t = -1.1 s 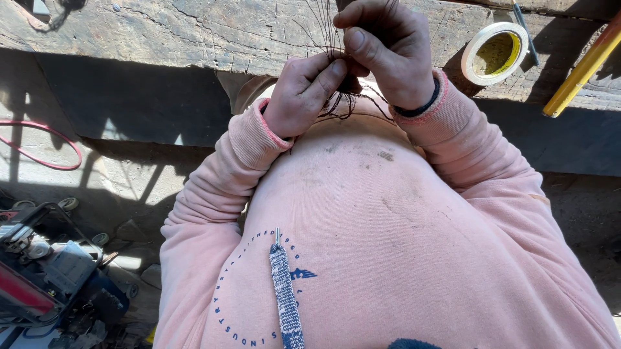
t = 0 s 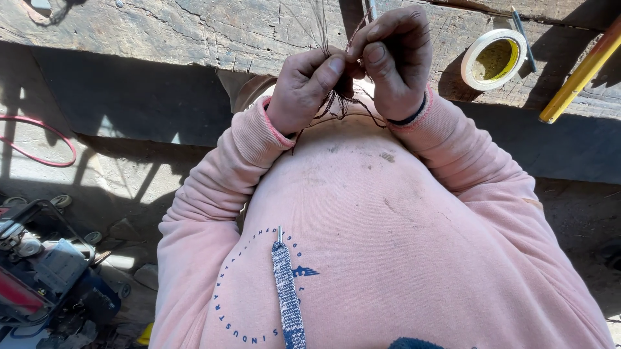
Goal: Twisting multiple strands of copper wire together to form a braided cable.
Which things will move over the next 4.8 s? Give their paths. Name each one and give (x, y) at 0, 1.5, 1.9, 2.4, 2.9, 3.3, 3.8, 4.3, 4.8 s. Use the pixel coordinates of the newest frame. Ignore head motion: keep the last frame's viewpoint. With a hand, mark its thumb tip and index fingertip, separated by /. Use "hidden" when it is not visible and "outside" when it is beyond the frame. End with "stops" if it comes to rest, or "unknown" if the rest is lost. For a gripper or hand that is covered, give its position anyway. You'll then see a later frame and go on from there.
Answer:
left hand: (336, 61)/(357, 67) (338, 66)/(345, 58) (337, 64)/(344, 56) (331, 65)/(339, 55) (337, 62)/(342, 56) stops
right hand: (374, 53)/(381, 32) (371, 50)/(365, 43) (374, 47)/(366, 40) (375, 50)/(366, 46) (384, 48)/(370, 43) (408, 37)/(386, 36) (387, 64)/(371, 45) (374, 62)/(363, 46) (372, 49)/(363, 50)

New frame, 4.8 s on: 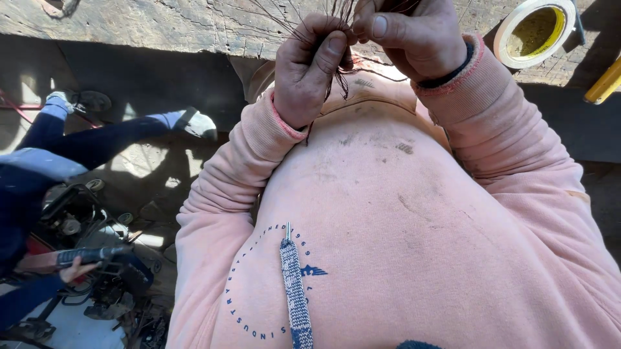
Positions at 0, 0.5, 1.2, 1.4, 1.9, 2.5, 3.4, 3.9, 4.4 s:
right hand: (376, 26)/(368, 27) (375, 11)/(369, 18) (381, 15)/(370, 5) (383, 20)/(375, 10) (395, 12)/outside (368, 9)/(367, 14) (400, 9)/(378, 1) (366, 16)/(362, 12) (380, 21)/outside

